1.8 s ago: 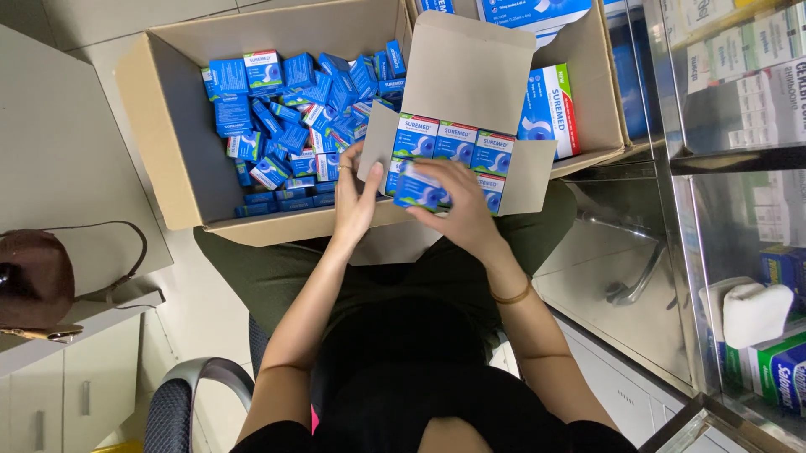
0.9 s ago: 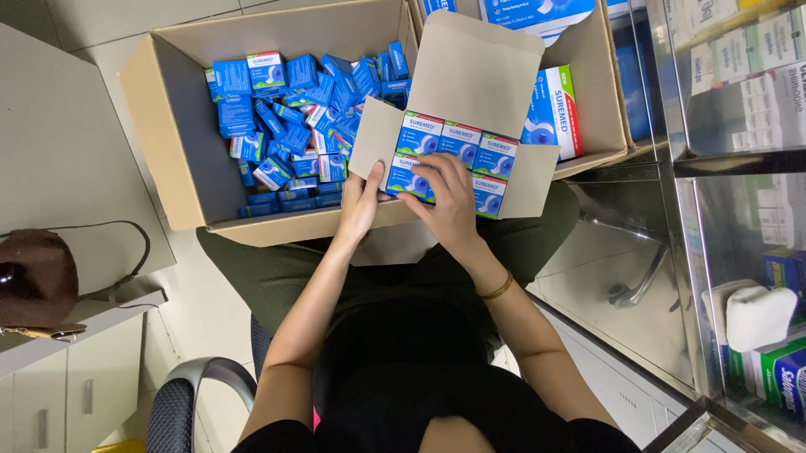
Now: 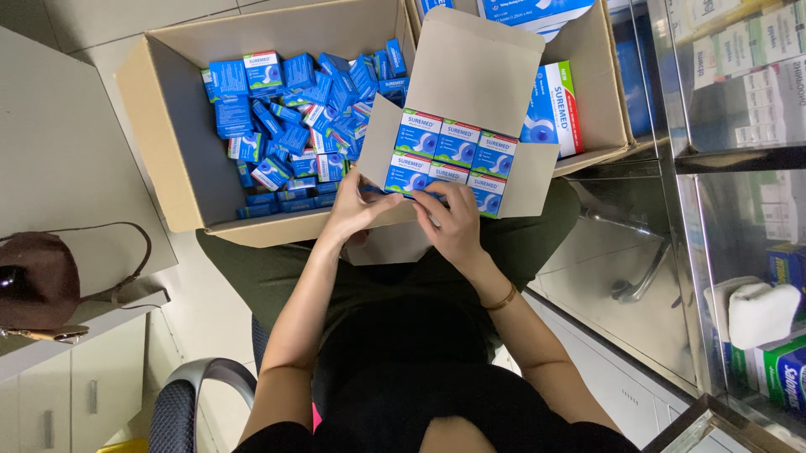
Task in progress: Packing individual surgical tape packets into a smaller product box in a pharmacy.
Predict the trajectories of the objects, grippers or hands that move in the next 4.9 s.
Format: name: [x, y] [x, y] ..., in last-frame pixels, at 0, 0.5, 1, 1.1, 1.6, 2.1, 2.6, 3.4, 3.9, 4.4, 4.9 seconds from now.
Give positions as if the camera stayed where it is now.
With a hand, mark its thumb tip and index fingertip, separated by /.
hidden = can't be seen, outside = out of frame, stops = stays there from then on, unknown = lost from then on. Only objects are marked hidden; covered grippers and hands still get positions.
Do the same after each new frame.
left hand: [399, 195]/[384, 164] [398, 193]/[373, 147] [409, 197]/[411, 167] [408, 196]/[410, 168] [411, 205]/[380, 168] [452, 226]/[446, 234] [434, 199]/[439, 226] [431, 209]/[440, 223] [421, 201]/[429, 218] [412, 200]/[399, 202] [436, 217]/[432, 205]
right hand: [417, 205]/[418, 192] [538, 217]/[543, 202] [501, 159]/[550, 119] [496, 160]/[556, 114] [479, 214]/[486, 171] [461, 225]/[462, 175] [469, 205]/[474, 161] [460, 209]/[456, 183] [450, 213]/[445, 188] [453, 206]/[441, 191] [457, 204]/[444, 189]

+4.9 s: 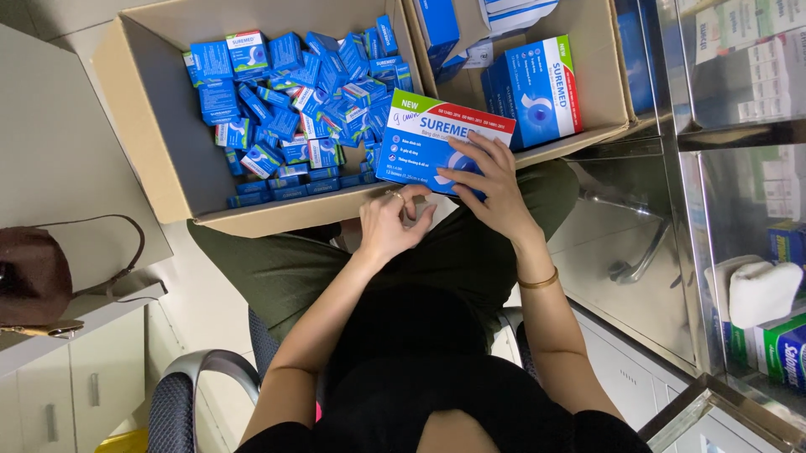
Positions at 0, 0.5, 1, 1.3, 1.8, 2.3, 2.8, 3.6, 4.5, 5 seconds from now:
blue Suremed product box: [446, 145] [447, 146] [449, 145] [452, 141] [469, 133] [571, 58] [561, 60] [569, 82] stops
blue Suremed product box: [450, 25] [450, 25] [450, 25] [450, 25] [450, 25] [450, 25] [450, 25] outside [418, 131] [424, 136]
left hand: [432, 206]/[428, 194] [427, 193]/[422, 193] [435, 202]/[423, 197] [425, 187]/[401, 184] [340, 142]/[335, 143] [342, 136]/[336, 143] [349, 128]/[344, 135] [348, 121]/[344, 133] [410, 181]/[368, 121] [330, 135]/[322, 117]
right hand: [453, 192]/[439, 177] [455, 187]/[440, 174] [455, 185]/[442, 172] [448, 194]/[440, 170] [428, 183]/[426, 88] [522, 79]/[595, 1] [510, 87]/[559, 26] [485, 16]/[480, 10] [419, 165]/[491, 94] [514, 164]/[558, 123]

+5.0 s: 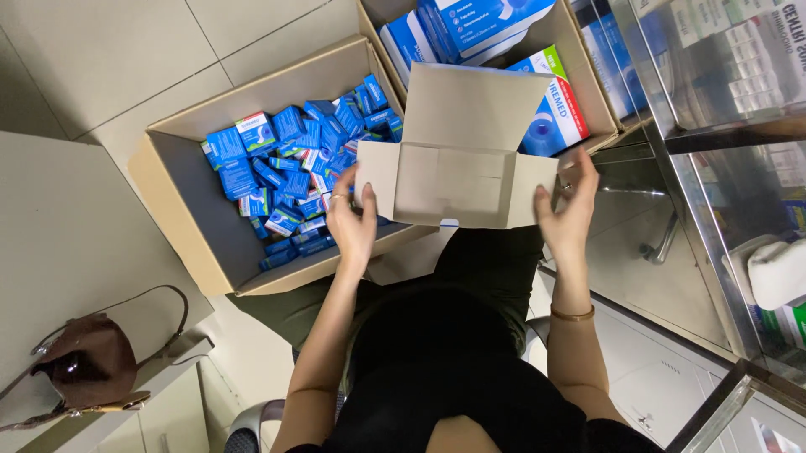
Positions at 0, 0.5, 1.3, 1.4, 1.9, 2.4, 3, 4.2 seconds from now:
blue Suremed product box: [453, 184] [483, 175] [484, 171] [483, 172] [488, 183] [494, 180] [487, 178] [475, 176]
small blue tape packet: hidden hidden hidden [372, 127] [420, 188] [518, 174] [522, 162] [517, 162]
left hand: [366, 185]/[357, 169] [376, 158]/[378, 149] [384, 130]/[371, 118] [387, 133]/[358, 112] [403, 183]/[395, 140] [488, 234]/[484, 205] [490, 225]/[483, 223] [374, 159]/[355, 139]
right hand: [542, 189]/[582, 148] [535, 191]/[542, 164] [530, 193]/[534, 173] [528, 194]/[533, 174] [444, 227]/[453, 169] [511, 200]/[520, 148] [516, 186]/[546, 144] [509, 172]/[552, 137]

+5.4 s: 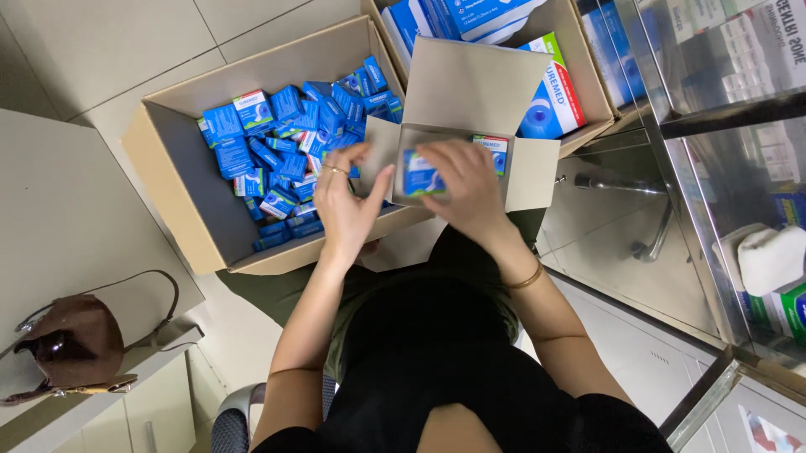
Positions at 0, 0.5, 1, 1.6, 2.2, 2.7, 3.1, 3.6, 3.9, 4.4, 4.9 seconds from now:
small blue tape packet: [424, 172] [449, 155] [453, 148] stops
small blue tape packet: [253, 109] [253, 109] [253, 109] [253, 109] [259, 105] [344, 125] [412, 175] [418, 155] [419, 147] stops
left hand: [387, 166]/[365, 145] [380, 164]/[361, 137] [378, 160]/[353, 133] [254, 106]/[266, 121] [254, 104]/[258, 115] [344, 151]/[334, 162] [408, 193]/[397, 189] [373, 164]/[367, 165] [372, 162]/[368, 165] [335, 156]/[317, 151] [389, 173]/[387, 174]
right hand: [424, 196]/[420, 150] [442, 180]/[444, 148] [446, 173]/[437, 151] [452, 205]/[454, 200] [450, 211]/[456, 208] [425, 196]/[442, 164] [422, 198]/[426, 150] [423, 176]/[426, 140] [425, 170]/[436, 153] [461, 175]/[472, 166] [472, 180]/[481, 172]

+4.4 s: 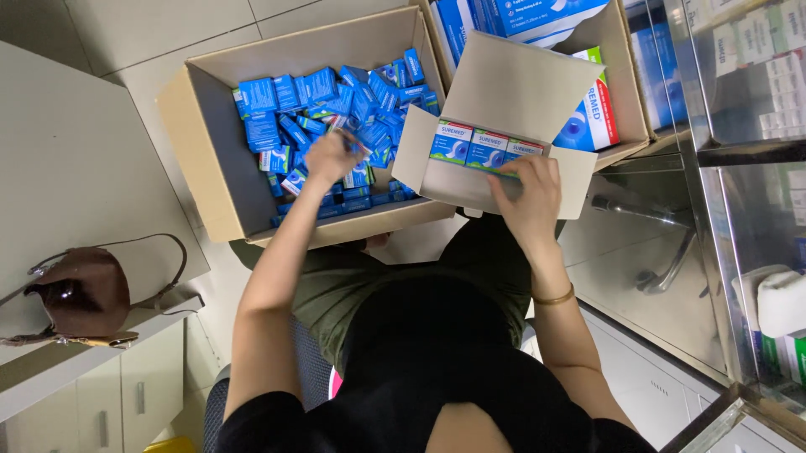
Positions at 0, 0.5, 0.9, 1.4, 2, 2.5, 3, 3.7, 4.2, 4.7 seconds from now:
small blue tape packet: hidden hidden hidden [383, 169] [479, 157] [503, 188] [526, 192] stops
left hand: [363, 145]/[346, 138] [412, 168]/[410, 170] [403, 151]/[400, 162] [391, 161]/[384, 154] [455, 161]/[449, 136] [485, 180]/[477, 170] [505, 193]/[500, 186] [411, 171]/[398, 155] [408, 172]/[407, 158] [343, 120]/[321, 88]
right hand: [493, 178]/[505, 171] [503, 185]/[513, 178] [494, 185]/[505, 177] [495, 186]/[505, 175] [570, 173]/[611, 152] [570, 183]/[581, 175] [569, 182]/[569, 179] [579, 182]/[578, 178] [579, 183]/[584, 175] [557, 176]/[583, 161]

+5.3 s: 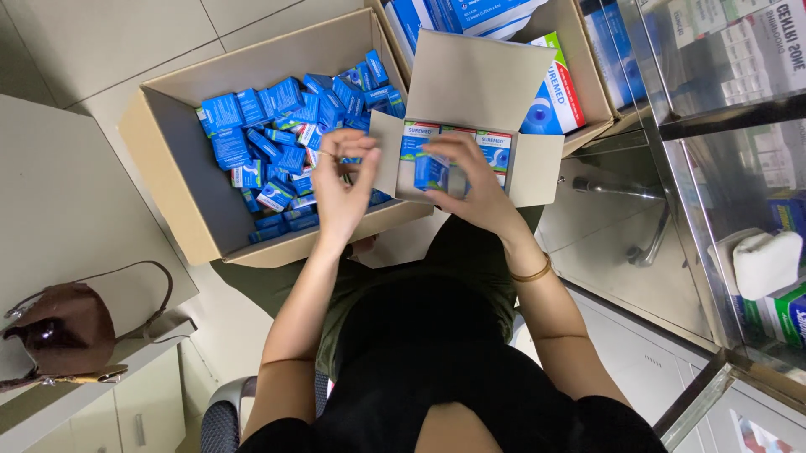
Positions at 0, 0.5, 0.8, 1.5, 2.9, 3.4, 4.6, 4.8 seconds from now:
small blue tape packet: [432, 171] [419, 184] [422, 182] [456, 185] [449, 186] stops
small blue tape packet: hidden hidden hidden [314, 136] [432, 174] [418, 184] [409, 179] [409, 179]
left hand: [375, 152]/[360, 136] [363, 152]/[356, 147] [359, 151]/[354, 146] [348, 161]/[322, 143] [427, 212]/[414, 153] [371, 165]/[353, 146] [353, 141]/[314, 101] [348, 135]/[317, 97]
right hand: [426, 199]/[429, 148] [412, 209]/[405, 176] [407, 220]/[409, 189] [444, 218]/[452, 189] [429, 198]/[442, 140] [417, 204]/[418, 168] [468, 182]/[468, 170] [468, 185]/[468, 171]

